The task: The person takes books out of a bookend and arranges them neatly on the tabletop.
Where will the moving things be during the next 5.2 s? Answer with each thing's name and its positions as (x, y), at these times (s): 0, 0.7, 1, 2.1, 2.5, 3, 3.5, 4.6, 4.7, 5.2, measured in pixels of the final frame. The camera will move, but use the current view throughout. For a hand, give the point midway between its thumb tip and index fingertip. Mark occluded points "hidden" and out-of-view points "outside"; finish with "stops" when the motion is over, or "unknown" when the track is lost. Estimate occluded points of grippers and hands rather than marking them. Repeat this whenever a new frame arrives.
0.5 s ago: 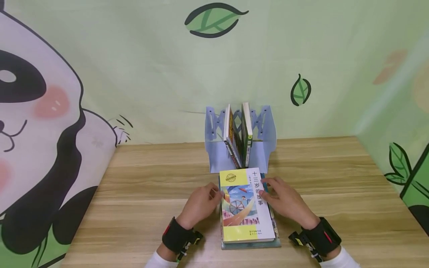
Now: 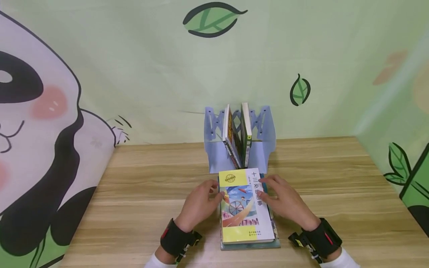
left hand: (219, 185) (223, 181) (223, 179) (223, 160) (223, 152) (222, 144) (222, 139) (224, 135) stops
right hand: (253, 183) (250, 180) (250, 178) (253, 174) unknown

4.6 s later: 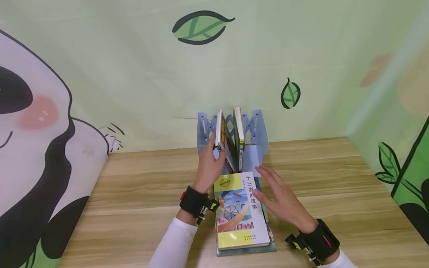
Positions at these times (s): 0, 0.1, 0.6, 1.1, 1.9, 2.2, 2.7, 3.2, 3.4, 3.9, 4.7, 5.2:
dark illustrated Sherlock Holmes book: (221, 141) (221, 140) (220, 140) (220, 139) (218, 134) (218, 132) (217, 129) (216, 125) (216, 124) (217, 119) (216, 111) (215, 105)
left hand: (217, 140) (217, 139) (217, 139) (218, 138) (216, 132) (215, 131) (214, 127) (213, 124) (212, 123) (212, 120) (210, 112) (207, 107)

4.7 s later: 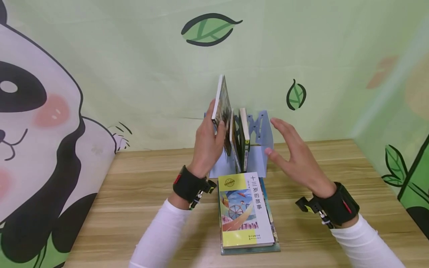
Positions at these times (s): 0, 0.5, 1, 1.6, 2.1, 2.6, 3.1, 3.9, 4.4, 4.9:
dark illustrated Sherlock Holmes book: (223, 111) (222, 105) (220, 99) (218, 92) (220, 89) (225, 89) (224, 97) (228, 116) (225, 118) (225, 121)
left hand: (216, 112) (214, 108) (210, 103) (205, 99) (205, 100) (209, 107) (202, 115) (197, 123) stops
right hand: (263, 135) (265, 130) (267, 124) (269, 119) (270, 115) (268, 108) (267, 104) (269, 109) (257, 102) (251, 107)

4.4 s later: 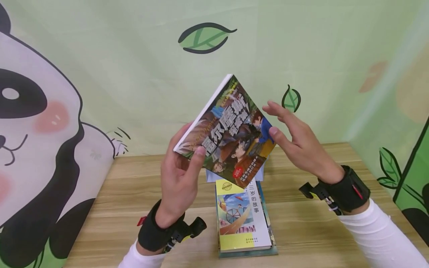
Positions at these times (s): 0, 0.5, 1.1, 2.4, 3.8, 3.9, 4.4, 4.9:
dark illustrated Sherlock Holmes book: (227, 132) (228, 134) (232, 144) (240, 138) (241, 158) (241, 161) (244, 172) (245, 180)
left hand: (199, 135) (198, 135) (200, 141) (218, 162) (210, 166) (211, 168) (212, 175) (214, 180)
right hand: (261, 118) (255, 121) (254, 129) (268, 133) (263, 155) (263, 159) (264, 170) (264, 177)

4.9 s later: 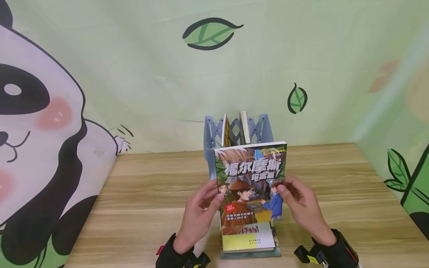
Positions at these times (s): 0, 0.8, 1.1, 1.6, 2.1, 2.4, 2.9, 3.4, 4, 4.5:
dark illustrated Sherlock Holmes book: (250, 185) (249, 191) (249, 191) (248, 195) (247, 197) (248, 199) (247, 201) (247, 204) stops
left hand: (219, 184) (218, 186) (218, 186) (219, 186) (219, 189) (220, 189) (220, 191) (220, 194) stops
right hand: (270, 183) (267, 189) (267, 189) (265, 190) (264, 192) (263, 192) (263, 194) (264, 197) unknown

